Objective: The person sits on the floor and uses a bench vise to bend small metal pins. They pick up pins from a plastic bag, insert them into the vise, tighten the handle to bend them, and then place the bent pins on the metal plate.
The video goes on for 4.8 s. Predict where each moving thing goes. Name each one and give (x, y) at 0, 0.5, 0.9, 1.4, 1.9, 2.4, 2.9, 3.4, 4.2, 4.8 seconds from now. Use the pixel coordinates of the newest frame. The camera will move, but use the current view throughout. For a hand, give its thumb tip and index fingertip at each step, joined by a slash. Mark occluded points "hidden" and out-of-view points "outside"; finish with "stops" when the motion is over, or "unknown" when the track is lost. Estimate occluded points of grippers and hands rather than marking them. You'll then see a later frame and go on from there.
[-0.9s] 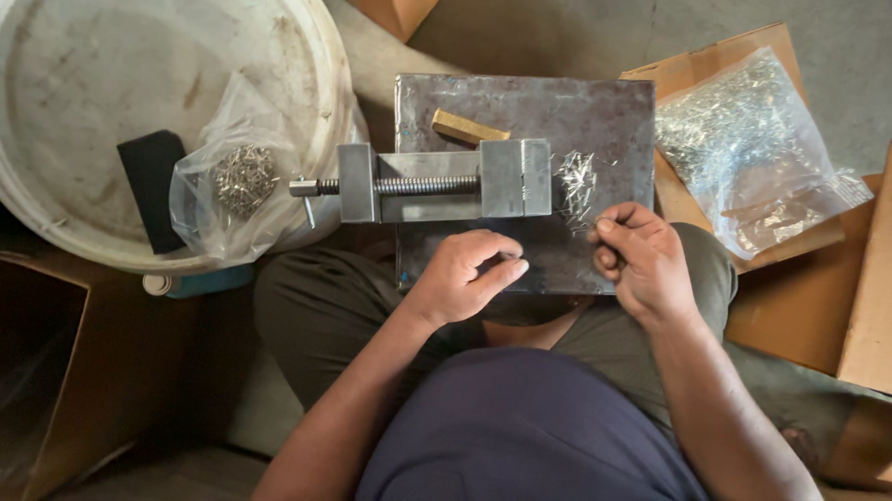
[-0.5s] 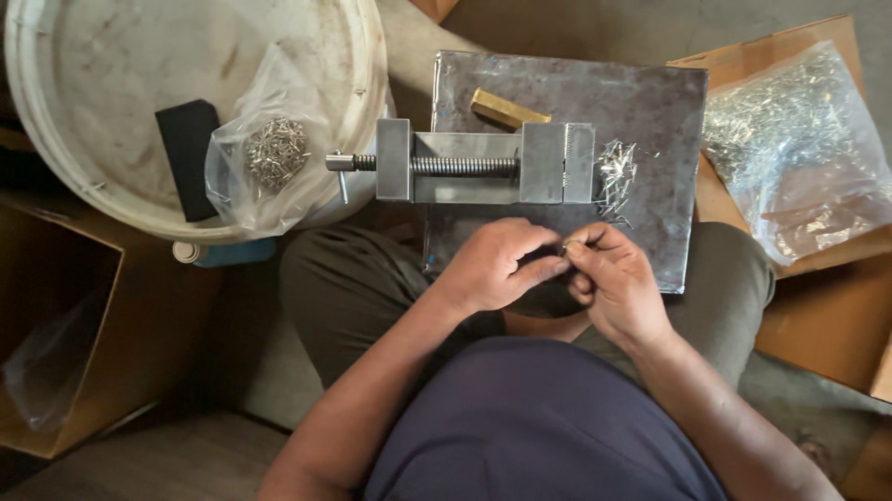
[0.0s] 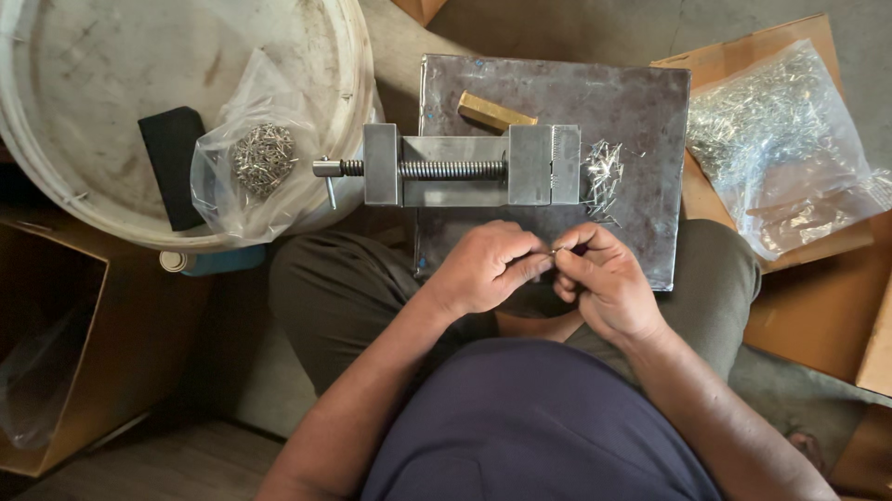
small metal pin: (551, 252) (549, 251) (548, 258) (541, 253) (561, 196) (552, 187) hidden hidden hidden hidden
small metal pin: hidden hidden hidden (539, 243) (535, 233) (536, 236) (542, 256) (560, 191) (558, 193) (548, 191)
left hand: (548, 266)/(540, 260) (546, 260)/(541, 257) (545, 264)/(541, 263) (533, 248)/(531, 261) (528, 241)/(529, 253) (530, 244)/(530, 256) (539, 263)/(530, 275) (536, 254)/(537, 253) stops
right hand: (568, 254)/(566, 248) (561, 262)/(569, 254) (550, 274)/(569, 262) (547, 267)/(549, 253) (577, 199)/(578, 190) (570, 203)/(568, 190) (551, 262)/(549, 251) (575, 197)/(577, 187) (574, 199)/(574, 189) (587, 193)/(586, 177)

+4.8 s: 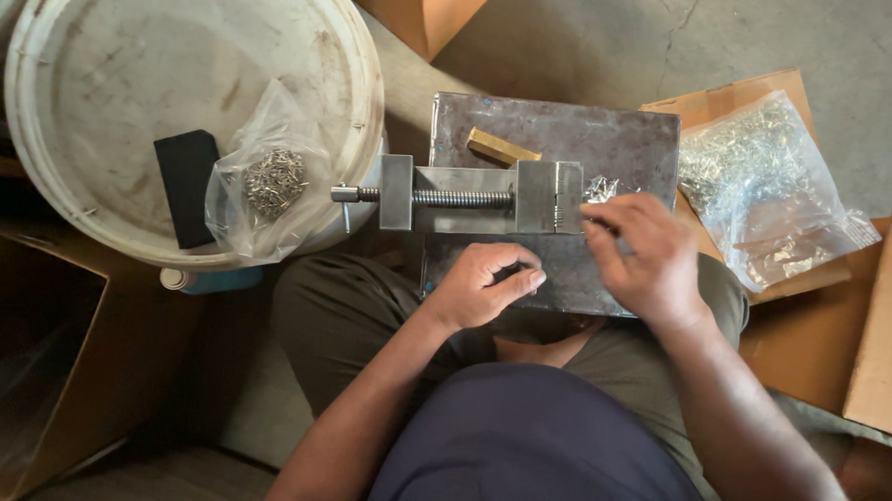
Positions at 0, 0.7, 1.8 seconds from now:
right hand: (592, 222)/(592, 208) (617, 252)/(621, 244) (605, 258)/(600, 260)

